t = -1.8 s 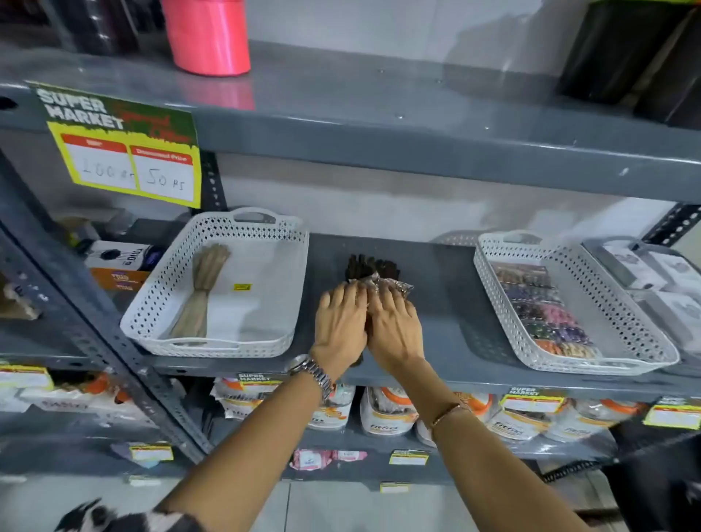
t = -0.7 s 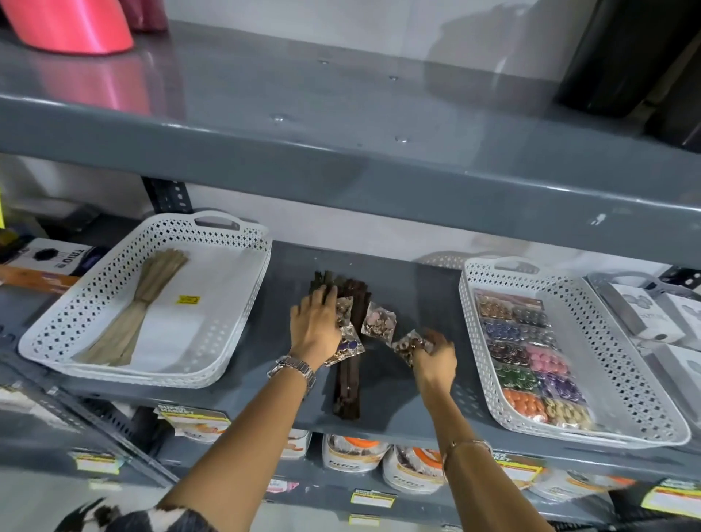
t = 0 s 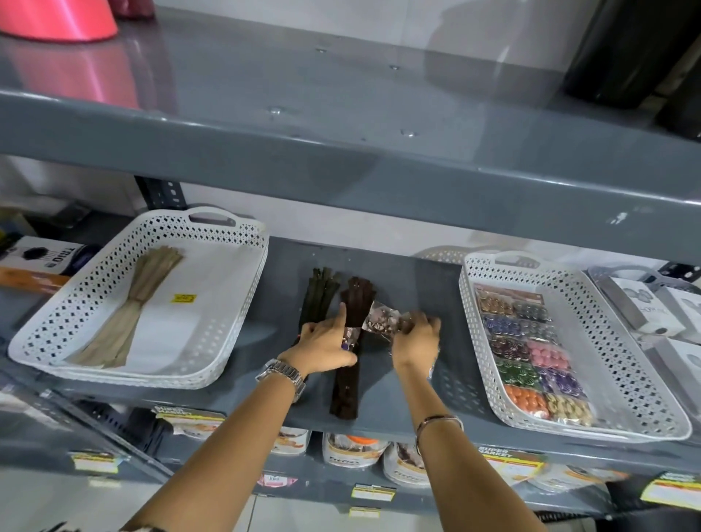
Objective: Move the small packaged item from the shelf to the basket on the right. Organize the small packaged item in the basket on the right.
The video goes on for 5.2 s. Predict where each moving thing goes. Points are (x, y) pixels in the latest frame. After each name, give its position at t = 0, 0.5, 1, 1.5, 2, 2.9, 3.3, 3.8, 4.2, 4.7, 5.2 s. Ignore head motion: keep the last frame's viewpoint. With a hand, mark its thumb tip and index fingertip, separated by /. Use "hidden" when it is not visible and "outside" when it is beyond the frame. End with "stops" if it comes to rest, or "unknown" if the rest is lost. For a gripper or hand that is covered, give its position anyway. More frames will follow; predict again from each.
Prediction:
packet of blue buttons: (350, 338) (398, 326) (375, 339) (372, 337) (519, 341) (534, 404) stops
packet of gold buttons: hidden hidden (383, 316) (384, 317) (389, 323) (398, 332) (406, 335) (582, 385) (572, 404) (557, 407) (572, 410)
dark green zipper bundle: (309, 329) (309, 329) (294, 330) (292, 338) stops
dark brown zipper bundle: (350, 349) (350, 349) (318, 337) stops
left hand: (353, 355)/(350, 302) (388, 340)/(391, 283) (330, 342)/(324, 315) (358, 332)/(354, 318) (504, 324)/(513, 308) (383, 344)/(365, 330) (393, 329)/(397, 324) (548, 378)/(573, 352) (558, 395)/(561, 378) (531, 390)/(528, 375) (394, 353)/(381, 333)
right hand: (407, 332)/(404, 318) (410, 320)/(415, 313) (398, 335)/(410, 320) (385, 337)/(394, 327) (535, 343)/(533, 356) (422, 327)/(423, 320) (421, 330)/(414, 316) (613, 390)/(599, 373) (587, 403)/(578, 390) (580, 397)/(566, 387) (429, 357)/(439, 345)

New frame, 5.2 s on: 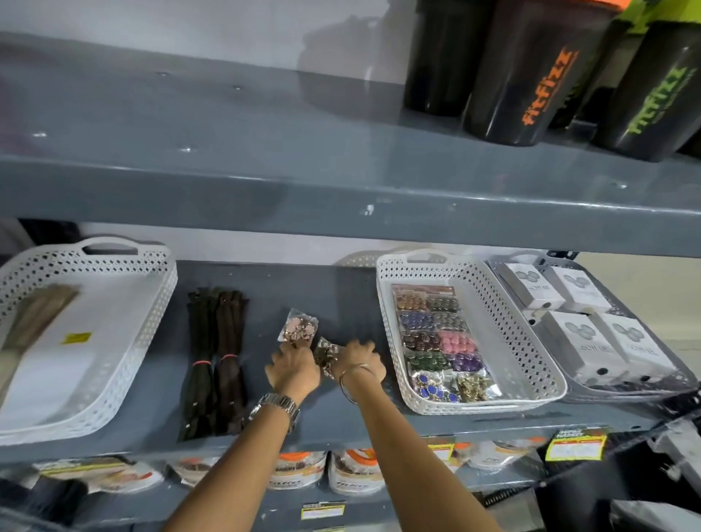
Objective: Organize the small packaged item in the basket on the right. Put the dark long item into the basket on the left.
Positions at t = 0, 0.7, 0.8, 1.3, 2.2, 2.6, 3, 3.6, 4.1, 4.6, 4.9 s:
packet of metallic buttons: (328, 354) (438, 337) (441, 349) (429, 351) (429, 355) (429, 355) (429, 355) (429, 355) (429, 355) hidden hidden
packet of pink buttons: (298, 328) (298, 328) (298, 328) (298, 328) (343, 292) (472, 342) (464, 354) (459, 358) (459, 358) hidden hidden
dark green zipper bundle: (200, 363) (200, 363) (200, 363) (200, 363) (200, 363) (200, 363) (200, 363) (204, 361) (193, 355) (50, 355) (62, 353)
dark brown zipper bundle: (230, 358) (230, 358) (230, 358) (230, 358) (230, 358) (230, 358) (230, 358) (233, 360) (222, 352) (73, 358) (96, 351)
left hand: (309, 362)/(298, 344) (413, 334)/(402, 334) (413, 345)/(403, 337) (406, 335)/(405, 323) (354, 310)/(337, 280) (459, 355)/(468, 328) (429, 365)/(441, 341) (230, 335)/(232, 307) (193, 326)/(200, 304) (39, 334)/(59, 315) (36, 366)/(68, 335)
right hand: (342, 360)/(355, 347) (445, 337)/(456, 331) (444, 350)/(454, 348) (442, 348)/(439, 344) (365, 298)/(364, 284) (482, 352)/(467, 336) (479, 357)/(470, 345) (267, 320)/(271, 313) (208, 332)/(226, 326) (51, 322)/(78, 306) (73, 376)/(82, 357)

